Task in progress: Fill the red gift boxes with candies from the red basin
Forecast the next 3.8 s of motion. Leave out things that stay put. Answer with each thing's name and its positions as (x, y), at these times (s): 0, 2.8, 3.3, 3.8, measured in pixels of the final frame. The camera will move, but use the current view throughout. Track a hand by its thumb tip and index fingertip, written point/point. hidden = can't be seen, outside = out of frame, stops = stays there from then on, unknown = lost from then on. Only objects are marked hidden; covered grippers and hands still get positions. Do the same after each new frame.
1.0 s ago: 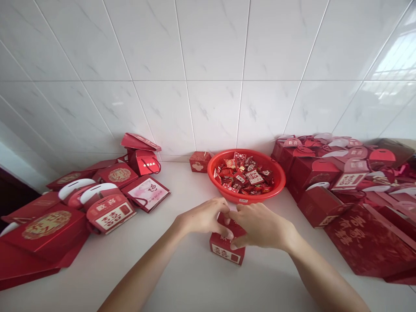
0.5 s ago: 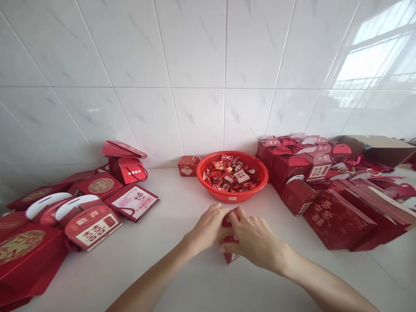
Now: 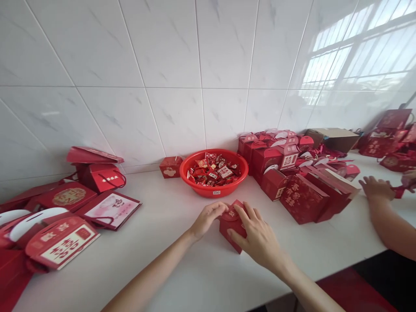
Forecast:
red gift box with double-happiness label: (234, 225) hidden (303, 152) (303, 152)
left hand: (227, 206)/(229, 215) (231, 219)/(229, 224) (129, 193)/(129, 190) unknown
right hand: (232, 229)/(232, 209) (281, 116)/(279, 113) (204, 276)/(197, 283) (204, 261)/(201, 265)

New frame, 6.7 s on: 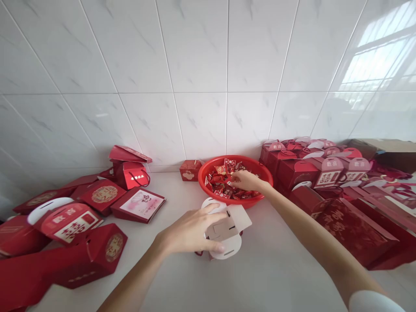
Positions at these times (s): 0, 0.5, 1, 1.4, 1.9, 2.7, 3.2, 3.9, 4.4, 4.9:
handful of red wrapped candies: hidden hidden (239, 163) (244, 160) (242, 170) (245, 164) (252, 160) (256, 159) (250, 161) (233, 186)
left hand: (223, 251)/(232, 222) (217, 207)/(220, 205) (222, 192)/(226, 189) (225, 200)/(223, 195) (229, 169)/(231, 172) (231, 175)/(235, 174) (230, 183)/(237, 182) (247, 196)/(255, 189) (248, 182)/(248, 184) (208, 211)/(208, 211)
right hand: (231, 185)/(233, 184) (226, 194)/(226, 190) (235, 160)/(238, 162) (245, 154)/(248, 156) (242, 163)/(245, 164) (243, 162)/(249, 164) (252, 159)/(256, 161) (256, 159)/(261, 162) (252, 159)/(257, 161) (231, 188)/(234, 185)

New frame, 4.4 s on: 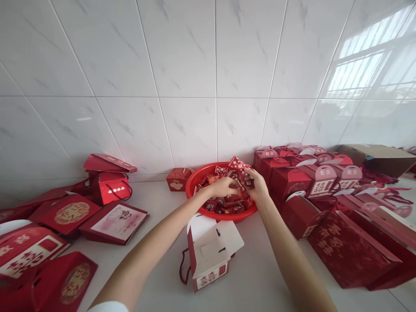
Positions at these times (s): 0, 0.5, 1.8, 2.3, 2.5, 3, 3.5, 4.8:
red double-happiness gift box with cord handles: (210, 259) (210, 259) (209, 262) (200, 285) (202, 284) (204, 282) (209, 286) (192, 272)
handful of red wrapped candies: (241, 172) (220, 205) (193, 292) (193, 292) (193, 292) hidden hidden hidden
left hand: (240, 193)/(240, 196) (193, 233)/(194, 231) (177, 262)/(194, 235) outside/(194, 253) (179, 280)/(196, 247) (187, 276)/(197, 248) (195, 286)/(194, 274) (189, 264)/(187, 248)
right hand: (244, 169)/(249, 171) (219, 206)/(222, 202) (228, 232)/(231, 226) (222, 255)/(214, 248) (205, 279)/(198, 270) (218, 307)/(213, 276) (217, 273)/(222, 250) (209, 248)/(209, 236)

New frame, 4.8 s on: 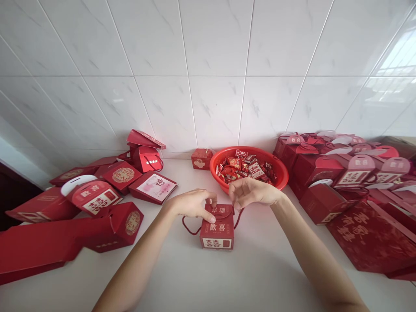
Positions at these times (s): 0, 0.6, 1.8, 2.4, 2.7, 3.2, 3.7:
red double-happiness gift box with cord handles: (217, 229) (221, 224) (236, 226) (235, 227) (252, 238) (268, 232) (267, 227)
left hand: (215, 222)/(212, 211) (222, 202)/(224, 194) (234, 217)/(232, 215) (243, 218)/(242, 211) (267, 238)/(264, 219) (277, 254)/(269, 207) (274, 252)/(261, 204)
right hand: (235, 210)/(235, 202) (225, 204)/(224, 198) (240, 204)/(231, 203) (234, 208)/(236, 202) (259, 210)/(261, 204) (281, 222)/(280, 221) (267, 242)/(270, 218)

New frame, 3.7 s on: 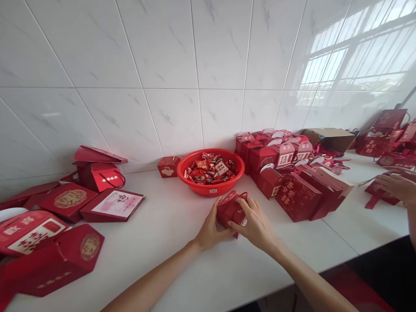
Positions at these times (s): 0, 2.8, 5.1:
red double-happiness gift box with cord handles: (233, 213) (311, 151) (311, 151)
left hand: (236, 228)/(224, 194) (231, 241)/(237, 222) unknown
right hand: (231, 223)/(232, 204) (310, 133)/(312, 141) (211, 270)/(207, 274)

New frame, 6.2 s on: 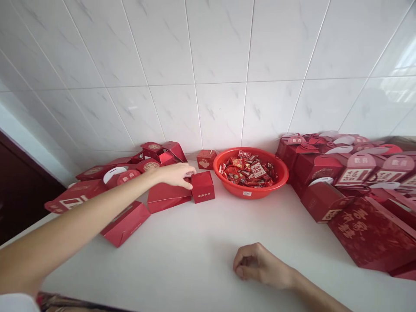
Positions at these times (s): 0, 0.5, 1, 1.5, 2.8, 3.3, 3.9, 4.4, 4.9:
plain red gift box with small gold lettering: hidden (221, 213) (239, 209) (238, 224) (220, 222) (227, 214) stops
handful of red wrapped candies: hidden hidden hidden hidden hidden hidden hidden (247, 163) (261, 157)
right hand: (239, 276)/(236, 277) (245, 214)/(247, 220) (247, 212)/(254, 213) (252, 212)/(245, 209) (231, 227)/(243, 219) (242, 212)/(247, 203) (250, 170)/(250, 165) (242, 173)/(246, 168) (256, 148)/(260, 153)

